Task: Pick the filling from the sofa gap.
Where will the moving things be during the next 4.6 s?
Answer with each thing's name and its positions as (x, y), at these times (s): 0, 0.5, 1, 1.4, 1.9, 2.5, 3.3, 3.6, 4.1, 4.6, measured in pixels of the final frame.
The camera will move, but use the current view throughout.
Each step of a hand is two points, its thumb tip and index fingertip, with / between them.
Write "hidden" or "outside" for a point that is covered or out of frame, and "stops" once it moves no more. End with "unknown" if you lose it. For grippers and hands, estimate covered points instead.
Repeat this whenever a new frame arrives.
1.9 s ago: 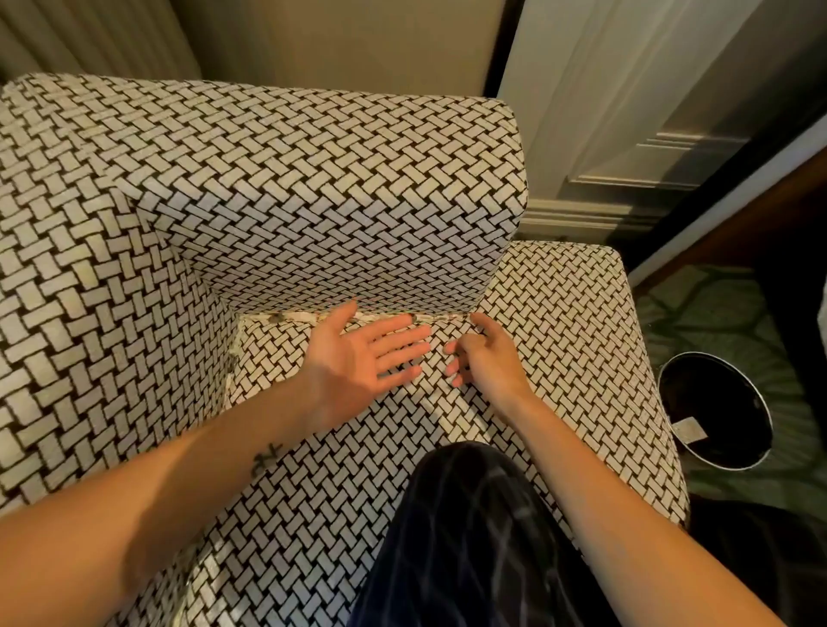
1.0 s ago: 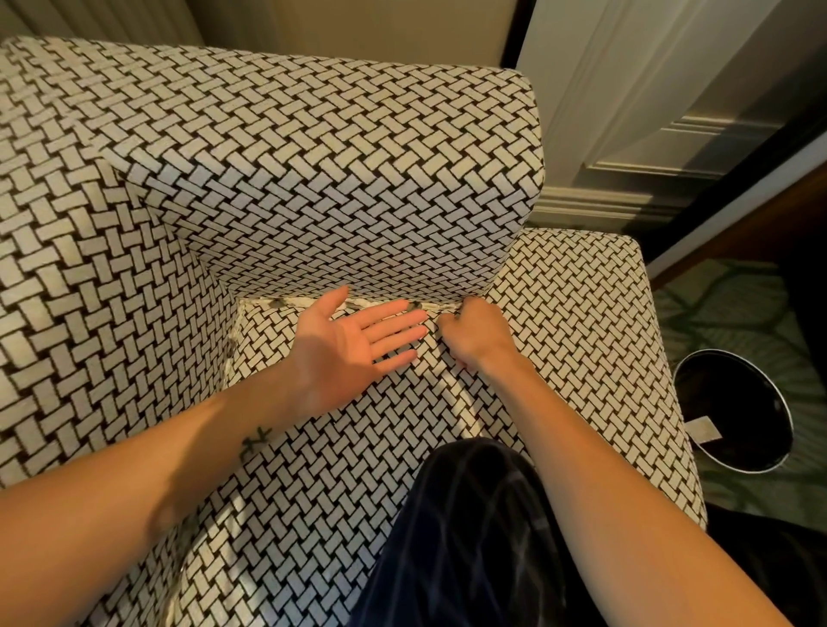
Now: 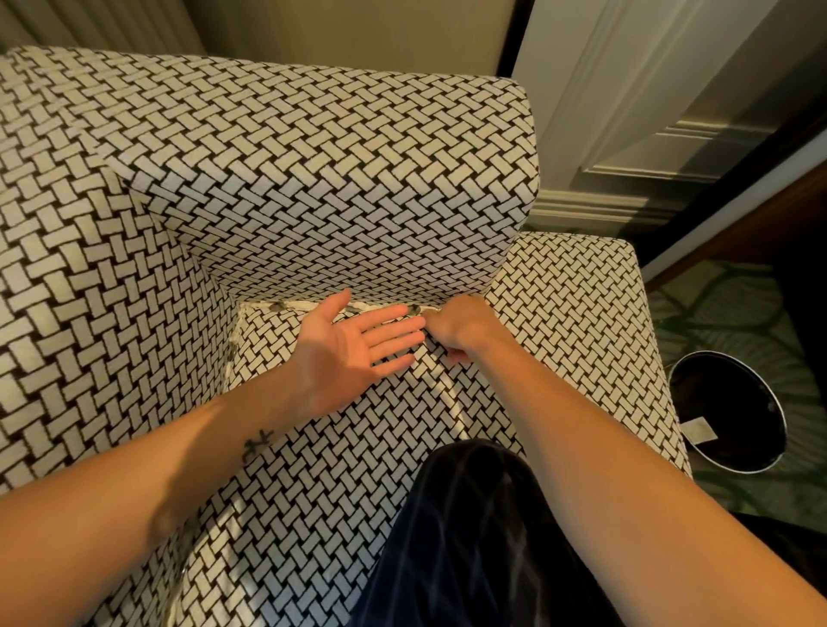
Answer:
crumpled white tissue wad: hidden (446, 309) (434, 309) (447, 306) (447, 307) (387, 337) (386, 336) (374, 334) stops
left hand: (347, 294)/(399, 315) (344, 292)/(396, 316) (344, 293)/(396, 315) (344, 294)/(397, 316) (344, 295)/(396, 320) (389, 322)/(398, 321) (367, 349)/(388, 319) (356, 324)/(382, 318) (361, 324)/(381, 321) (363, 327)/(382, 324)
right hand: (425, 308)/(440, 337) (442, 318)/(455, 314) (447, 306)/(446, 327) (439, 305)/(443, 331) (445, 304)/(437, 321) (400, 350)/(395, 325) (417, 325)/(430, 319) (404, 309)/(413, 333) (414, 309)/(415, 328) (415, 304)/(413, 324)

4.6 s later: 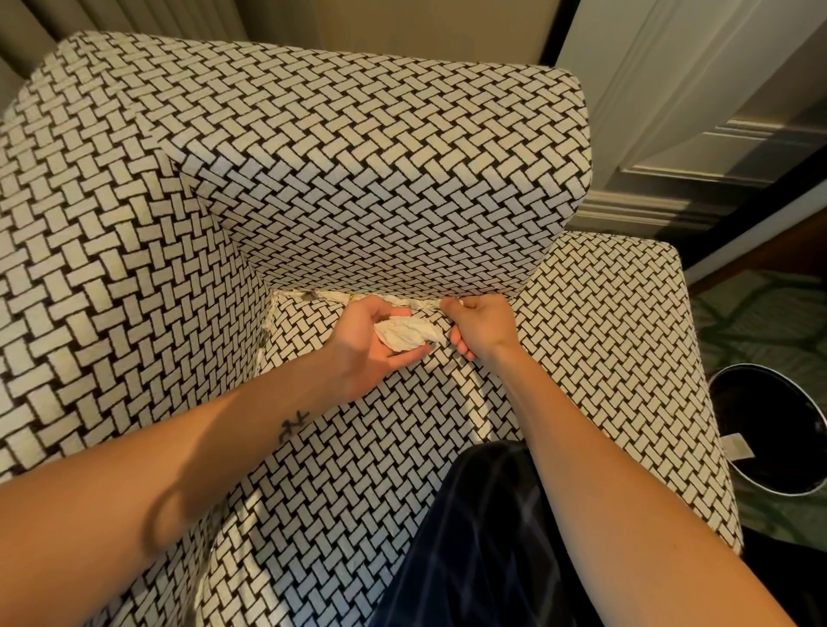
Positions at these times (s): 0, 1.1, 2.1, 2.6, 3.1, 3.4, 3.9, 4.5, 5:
crumpled white tissue wad: (406, 334) (417, 314) (424, 263) (418, 270) (391, 321) (373, 305) stops
silver coin: hidden (475, 317) (477, 181) (478, 97) stops
left hand: (396, 320)/(415, 318) (414, 321)/(426, 284) (411, 280)/(435, 233) (415, 284)/(429, 241) (388, 315)/(400, 295) (367, 321)/(382, 277) (350, 312)/(370, 275) stops
right hand: (447, 300)/(443, 320) (439, 295)/(422, 278) (476, 137)/(474, 110) (472, 149)/(503, 76) (450, 320)/(437, 272) (445, 325)/(441, 295) (415, 311)/(440, 319) (406, 302)/(427, 321) (404, 295)/(415, 319)

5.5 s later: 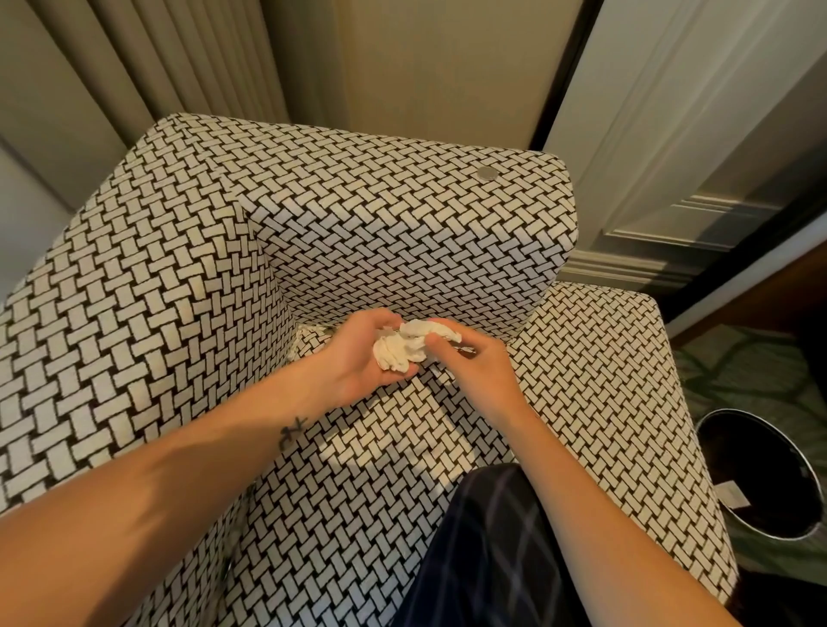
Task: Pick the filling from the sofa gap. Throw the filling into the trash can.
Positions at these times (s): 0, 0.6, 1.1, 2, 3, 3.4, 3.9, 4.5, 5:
crumpled white tissue wad: (408, 344) (404, 339) (403, 345) (641, 394) (791, 476) (794, 497) hidden hidden hidden
left hand: (403, 327)/(418, 337) (402, 338)/(397, 309) (403, 327)/(416, 325) (623, 409)/(632, 380) (786, 446)/(802, 456) (797, 447)/(801, 452) (746, 383)/(744, 392) (380, 330)/(407, 343) (309, 284)/(357, 306)
right hand: (431, 340)/(426, 321) (431, 336)/(426, 313) (419, 338)/(412, 323) (670, 397)/(661, 370) (824, 480)/(816, 457) outside/(819, 460) (824, 420)/(793, 393) (524, 346)/(505, 328) (425, 328)/(417, 334)

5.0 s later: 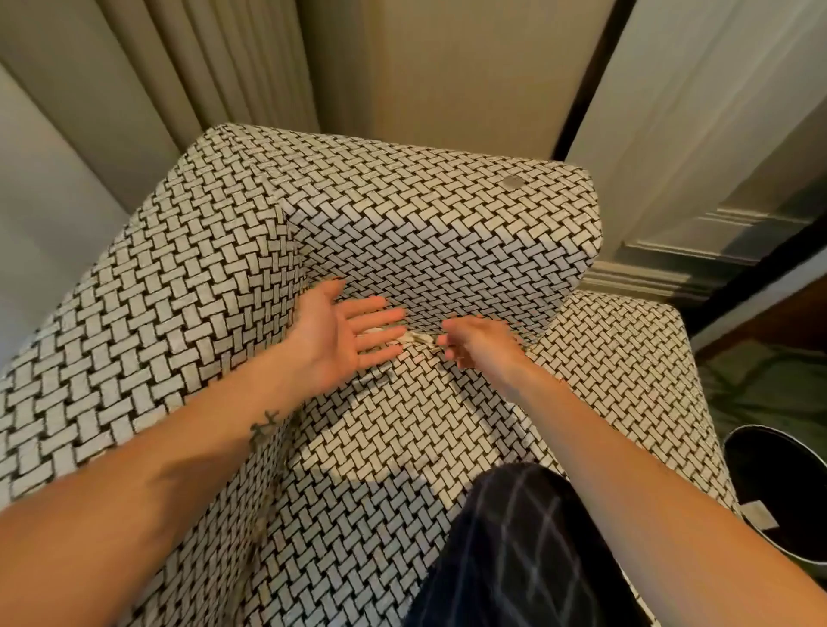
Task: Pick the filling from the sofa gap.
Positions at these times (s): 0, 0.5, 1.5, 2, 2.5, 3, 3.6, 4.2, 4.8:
stained white tissue wad: (419, 339) (419, 339) (420, 334) (415, 328) (410, 330) (408, 330) (408, 330) (405, 333) (393, 319)
left hand: (340, 283)/(383, 306) (335, 283)/(380, 297) (340, 285)/(384, 298) (337, 285)/(381, 296) (339, 283)/(382, 294) (341, 283)/(385, 295) (342, 280)/(383, 294) (315, 275)/(375, 293) (386, 306)/(400, 311)
right hand: (447, 330)/(439, 335) (418, 345)/(419, 356) (410, 338)/(417, 354) (411, 331)/(407, 338) (420, 336)/(412, 339) (391, 369)/(397, 372) (420, 331)/(421, 339) (399, 334)/(403, 352) (387, 315)/(381, 334)

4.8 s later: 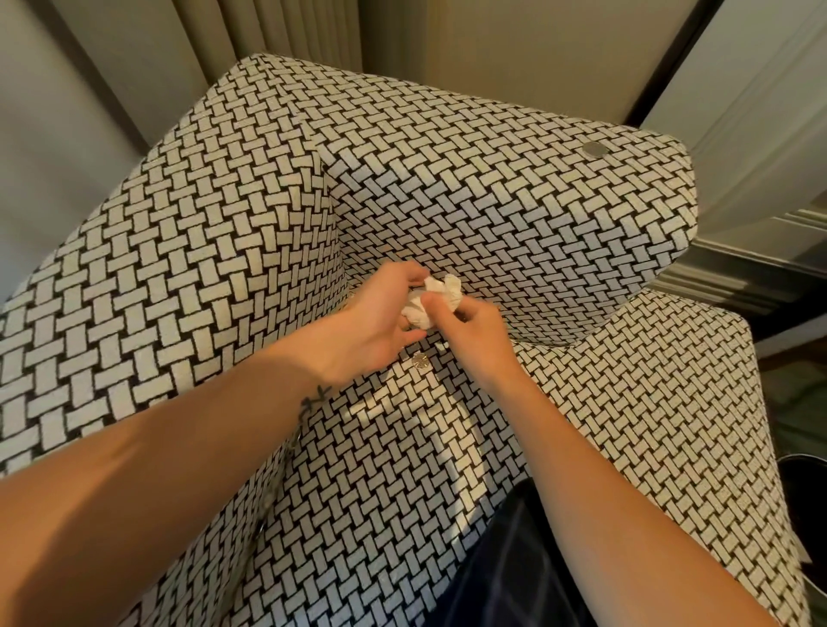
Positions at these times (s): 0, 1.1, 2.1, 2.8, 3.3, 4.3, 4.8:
silver coin: (421, 362) (418, 364) hidden hidden hidden (588, 150) (588, 150)
stained white tissue wad: (434, 299) (422, 279) (542, 149) (568, 155) (535, 203) (368, 308) (359, 324)
left hand: (427, 283)/(442, 290) (410, 288)/(410, 260) (519, 117)/(514, 123) (542, 128)/(540, 129) (510, 179)/(513, 175) (354, 317)/(369, 288) (327, 300)/(350, 301)
right hand: (427, 293)/(417, 313) (416, 361)/(412, 360) (611, 135)/(597, 135) (601, 145)/(588, 134) (603, 132)/(594, 130) (449, 308)/(433, 305) (423, 321)/(424, 316)

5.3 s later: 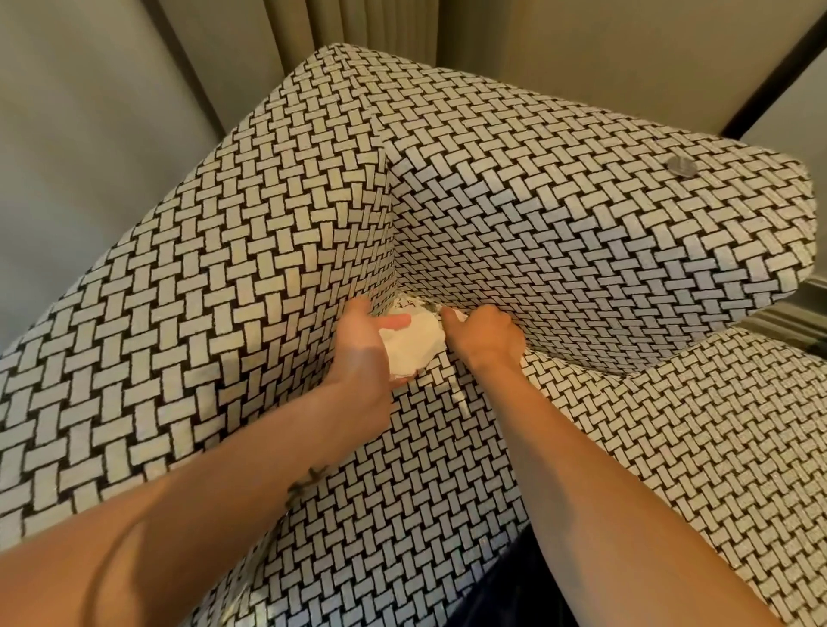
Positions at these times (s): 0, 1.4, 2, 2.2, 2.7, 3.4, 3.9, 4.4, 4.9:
left hand: (367, 307)/(388, 319) (368, 297)/(413, 321) (394, 307)/(420, 322) (411, 317)/(435, 320) (412, 334)/(419, 322) (399, 348)/(407, 318) (397, 347)/(397, 319) (398, 344)/(412, 321) (396, 348)/(407, 319)
right hand: (446, 305)/(471, 339) (461, 311)/(454, 329) (480, 313)/(462, 320) (448, 331)/(438, 322) (424, 351)/(439, 328) (426, 333)/(437, 293) (444, 314)/(447, 327) (438, 310)/(432, 304) (438, 319)/(433, 298)

